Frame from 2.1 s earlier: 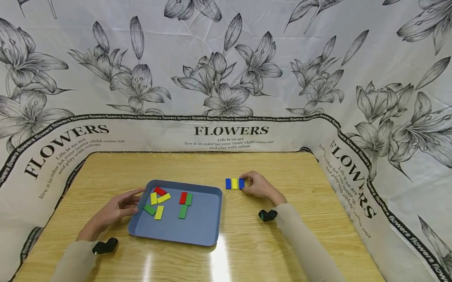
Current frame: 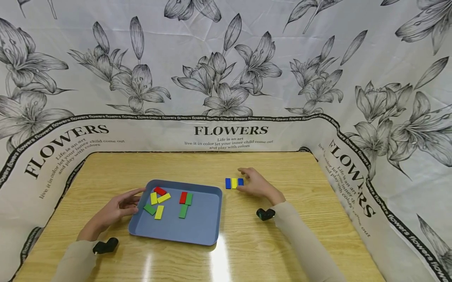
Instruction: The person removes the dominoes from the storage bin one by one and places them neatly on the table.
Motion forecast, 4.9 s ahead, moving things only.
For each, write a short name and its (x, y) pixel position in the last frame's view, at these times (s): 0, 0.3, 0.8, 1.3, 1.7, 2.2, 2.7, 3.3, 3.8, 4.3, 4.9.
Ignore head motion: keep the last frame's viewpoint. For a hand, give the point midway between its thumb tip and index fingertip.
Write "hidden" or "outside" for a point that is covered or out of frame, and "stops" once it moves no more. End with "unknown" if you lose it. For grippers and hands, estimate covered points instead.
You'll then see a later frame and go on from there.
green domino: (189, 199) (189, 199) (189, 199) (189, 199) (189, 198) (189, 198) (183, 202) (182, 202) (183, 198) (199, 181) (233, 175)
right hand: (244, 177) (230, 175) (200, 188) (192, 194) (194, 197) (194, 198) (189, 200) (189, 202) (189, 198) (206, 181) (238, 175)

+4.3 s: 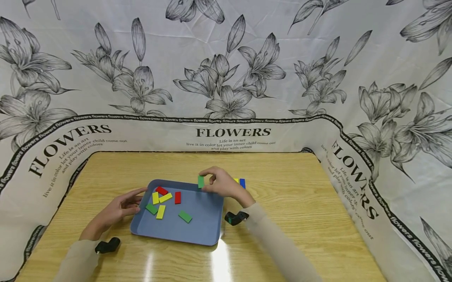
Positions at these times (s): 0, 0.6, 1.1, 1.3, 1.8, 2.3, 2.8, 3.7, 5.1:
green domino: (201, 182) (234, 176) (248, 180) (250, 183) (249, 184) stops
right hand: (208, 182) (240, 176) (254, 180) (256, 182) (256, 184) (255, 184) (255, 183) (256, 183) (197, 194)

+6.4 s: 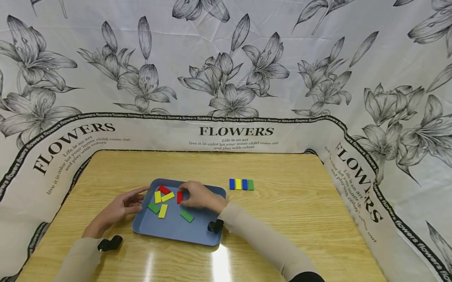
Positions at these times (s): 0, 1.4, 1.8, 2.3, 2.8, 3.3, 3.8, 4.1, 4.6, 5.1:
red domino: (180, 197) (177, 201) (179, 199) (190, 187) (216, 176) (241, 175) (255, 180) (256, 183) stops
right hand: (187, 196) (185, 200) (186, 199) (197, 187) (222, 176) (248, 176) (261, 181) (263, 183) stops

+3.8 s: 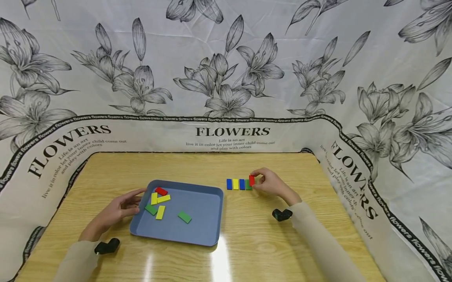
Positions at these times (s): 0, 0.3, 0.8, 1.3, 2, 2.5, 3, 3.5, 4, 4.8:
right hand: (258, 181) (260, 183) (260, 184) (261, 184) (261, 184) (261, 184) (260, 184) (261, 184) (261, 183) (225, 175)

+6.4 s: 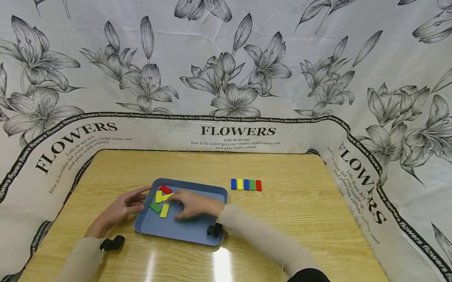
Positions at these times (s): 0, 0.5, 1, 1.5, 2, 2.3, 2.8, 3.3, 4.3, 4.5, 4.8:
yellow domino: (165, 211) (165, 211) (165, 211) (169, 206) (180, 193) (190, 187) (213, 175) (241, 175) (265, 188) stops
right hand: (178, 208) (175, 209) (172, 211) (176, 206) (187, 193) (197, 186) (220, 174) (247, 175) (273, 188) stops

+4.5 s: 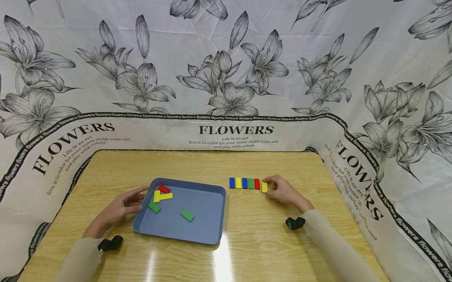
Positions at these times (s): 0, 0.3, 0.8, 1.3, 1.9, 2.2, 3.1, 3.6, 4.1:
right hand: (271, 186) (272, 185) (272, 184) (271, 183) (272, 181) (267, 172) (220, 170) (201, 181) (196, 193)

